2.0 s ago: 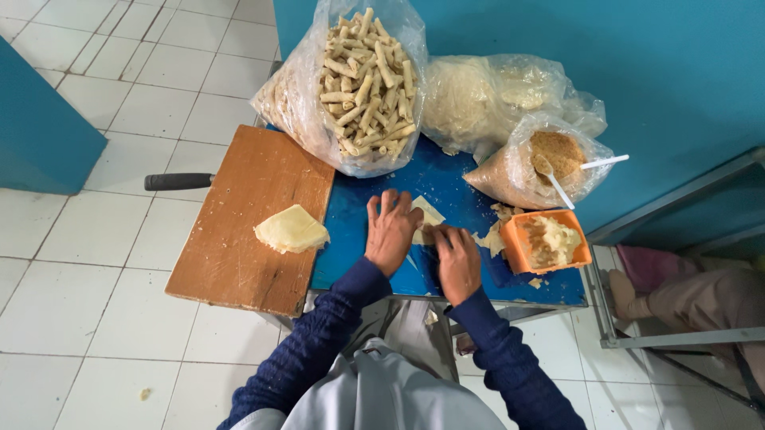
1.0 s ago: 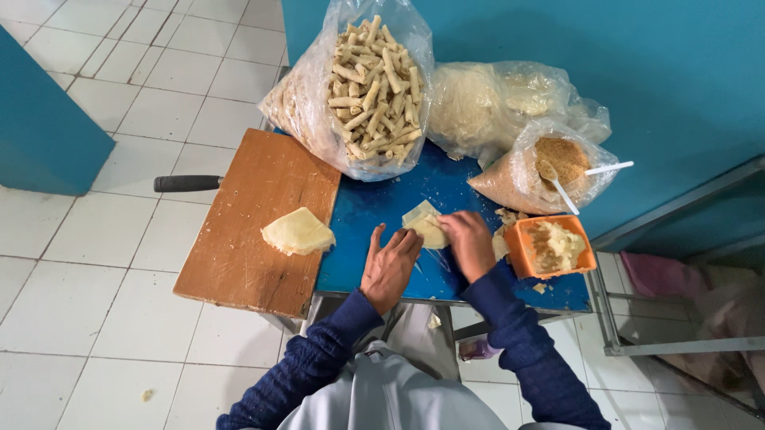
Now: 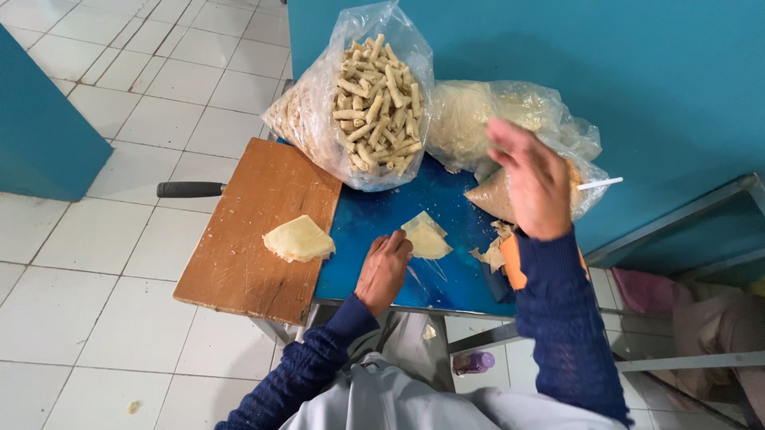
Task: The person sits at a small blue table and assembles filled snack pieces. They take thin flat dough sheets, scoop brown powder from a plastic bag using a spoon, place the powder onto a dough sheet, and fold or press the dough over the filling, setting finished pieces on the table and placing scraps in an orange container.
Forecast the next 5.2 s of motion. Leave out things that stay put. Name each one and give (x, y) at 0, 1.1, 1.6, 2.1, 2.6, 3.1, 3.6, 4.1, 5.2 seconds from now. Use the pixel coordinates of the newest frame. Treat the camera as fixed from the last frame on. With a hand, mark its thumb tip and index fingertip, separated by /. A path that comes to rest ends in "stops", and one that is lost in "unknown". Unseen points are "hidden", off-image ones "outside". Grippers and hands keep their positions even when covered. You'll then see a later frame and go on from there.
white plastic spoon: hidden (551, 205) (555, 207) (452, 254) (428, 265) (458, 259) (544, 188) (549, 196) (549, 196)
thin dough wrapper: (428, 242) (428, 242) (428, 251) (414, 261) stops
left hand: (407, 257)/(409, 251) (410, 236)/(404, 225) (413, 235)/(407, 230) (391, 268)/(387, 241) (392, 261)/(391, 258) (394, 268)/(391, 261) (388, 269)/(394, 258) (397, 263)/(395, 254) (404, 259)/(408, 258)
right hand: (518, 144)/(501, 123) (568, 218)/(565, 209) (575, 223)/(572, 214) (475, 269)/(467, 262) (459, 284)/(447, 267) (485, 278)/(479, 264) (541, 216)/(535, 200) (440, 275)/(439, 264) (425, 263)/(417, 256)

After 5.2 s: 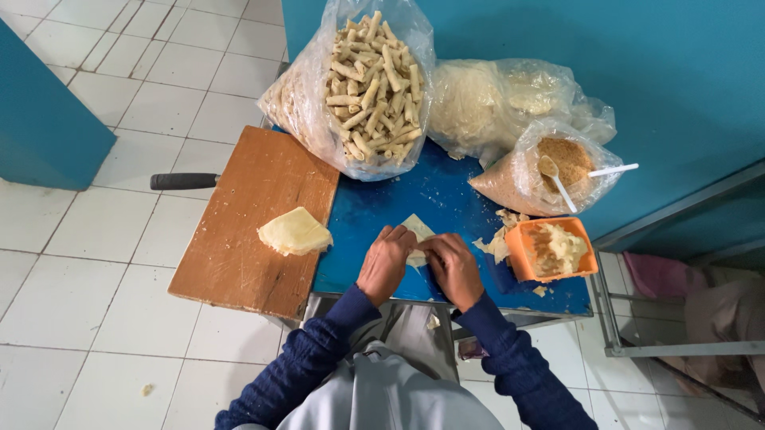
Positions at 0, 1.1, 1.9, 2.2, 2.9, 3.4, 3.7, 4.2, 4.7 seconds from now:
white plastic spoon: (557, 183) (557, 183) (557, 183) (557, 183) (557, 179) (569, 180) (555, 180) (565, 191) (430, 249)
thin dough wrapper: (417, 247) (415, 249) (410, 233) (416, 230) hidden hidden hidden hidden hidden
left hand: (407, 249)/(411, 248) (409, 250)/(410, 243) (406, 259)/(400, 236) (406, 259)/(400, 237) (406, 258)/(399, 243) (402, 256)/(397, 244) (401, 257)/(398, 245) (394, 257)/(389, 243) (396, 257)/(387, 246)
right hand: (428, 253)/(420, 245) (418, 251)/(419, 244) (413, 241)/(408, 225) (419, 232)/(414, 226) (570, 193)/(581, 183) (582, 200)/(584, 191) (565, 195)/(567, 186) (593, 223)/(585, 212) (461, 267)/(452, 258)

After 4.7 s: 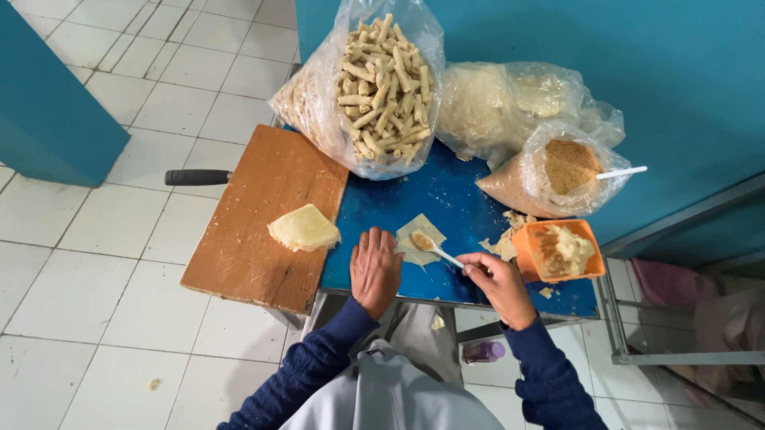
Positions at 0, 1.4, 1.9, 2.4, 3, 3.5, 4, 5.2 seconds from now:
white plastic spoon: (436, 250) (579, 190) (559, 193) stops
thin dough wrapper: (418, 242) (421, 246) (423, 243) (421, 246) (420, 243) (421, 244) (420, 240) (438, 204)
left hand: (402, 257)/(394, 246) (417, 264)/(411, 243) (413, 258)/(413, 244) (413, 260)/(415, 246) (411, 246)/(414, 243) (412, 249)/(412, 245) (409, 238)/(411, 238) (403, 235)/(400, 229)
right hand: (467, 268)/(458, 259) (605, 229)/(599, 214) (484, 252)/(475, 241) (433, 263)/(434, 246) (429, 245)/(429, 240) (423, 254)/(423, 246) (434, 249)/(422, 239) (439, 202)/(437, 195)

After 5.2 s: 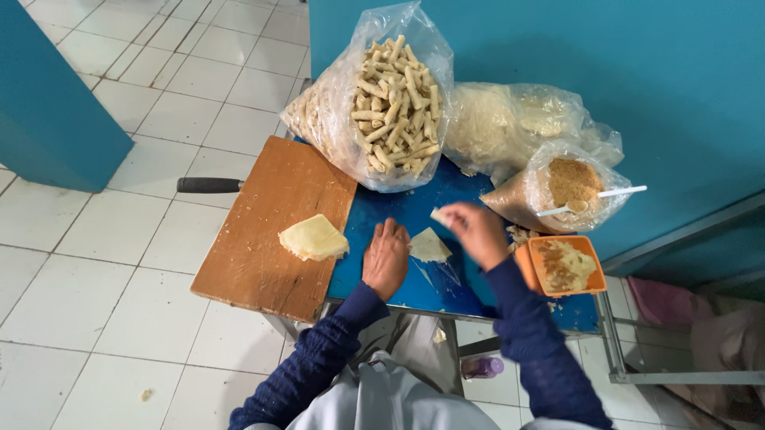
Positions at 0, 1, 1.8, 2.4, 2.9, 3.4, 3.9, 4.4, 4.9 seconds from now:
white plastic spoon: (562, 209) (557, 210) (578, 209) (570, 210) (527, 234) (440, 267) (442, 272) (585, 201) (571, 213)
thin dough wrapper: (429, 246) (430, 261) stops
left hand: (406, 247)/(403, 241) (412, 259)/(415, 238) (404, 265)/(408, 242) (402, 268)/(407, 238) (397, 272)/(400, 238) (402, 267)/(407, 238) (407, 268)/(411, 241) (417, 286)/(418, 258) (414, 273)/(414, 258)
right hand: (442, 216)/(440, 209) (533, 223)/(543, 202) (593, 227)/(595, 216) (589, 230)/(588, 221) (549, 256)/(544, 245) (472, 280)/(465, 270) (478, 288)/(468, 274) (613, 225)/(605, 210) (459, 287)/(449, 278)

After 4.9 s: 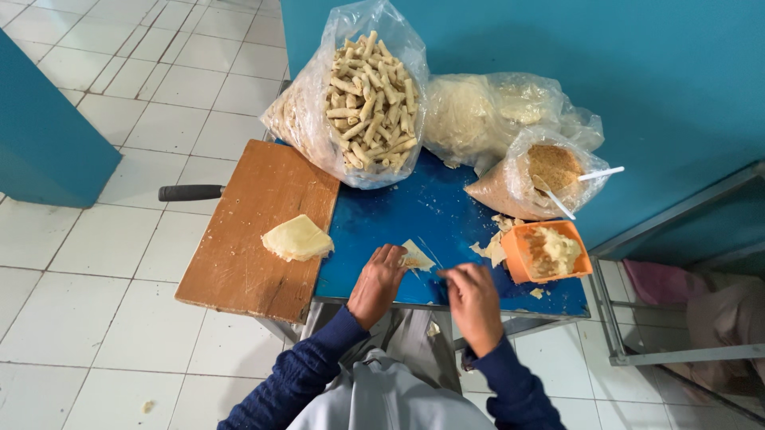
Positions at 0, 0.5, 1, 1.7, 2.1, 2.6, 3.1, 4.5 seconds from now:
thin dough wrapper: (415, 257) (412, 257) (412, 254) (412, 251) (411, 250) (406, 247) (404, 238) hidden
small stack of dough sheets: (296, 238) (296, 238) (296, 238) (296, 238) (296, 238) (296, 238) (296, 238) (331, 238)
left hand: (404, 268)/(404, 253) (407, 272)/(407, 258) (403, 255)/(405, 254) (405, 260)/(405, 255) (403, 254)/(403, 251) (402, 259)/(402, 243) (395, 258)/(400, 241) (332, 243)/(320, 235)
right hand: (450, 279)/(439, 270) (420, 270)/(420, 258) (420, 256)/(421, 252) (415, 259)/(417, 255) (417, 258)/(414, 252) (429, 259)/(413, 236) (421, 246)/(410, 234) (374, 244)/(368, 232)

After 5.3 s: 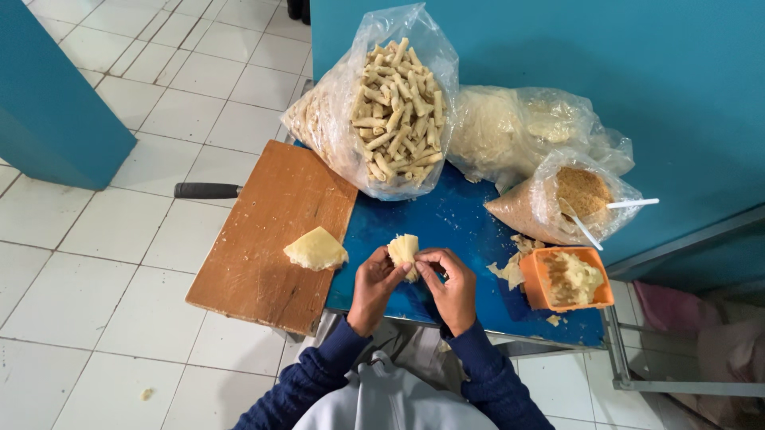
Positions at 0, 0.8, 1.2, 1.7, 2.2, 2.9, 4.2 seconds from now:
thin translucent dough sheet: hidden (443, 250) (439, 225) stops
left hand: (409, 263)/(408, 247) (400, 257)/(406, 246) (389, 252)/(398, 240) (401, 256)/(408, 247) (404, 257)/(404, 249) (379, 251)/(390, 243) (398, 260)/(394, 251)
right hand: (418, 262)/(420, 258) (460, 244)/(457, 242) (443, 233)/(442, 224) (416, 259)/(423, 251) (456, 244)/(449, 241) (446, 247)/(442, 239) (476, 224)/(472, 220)

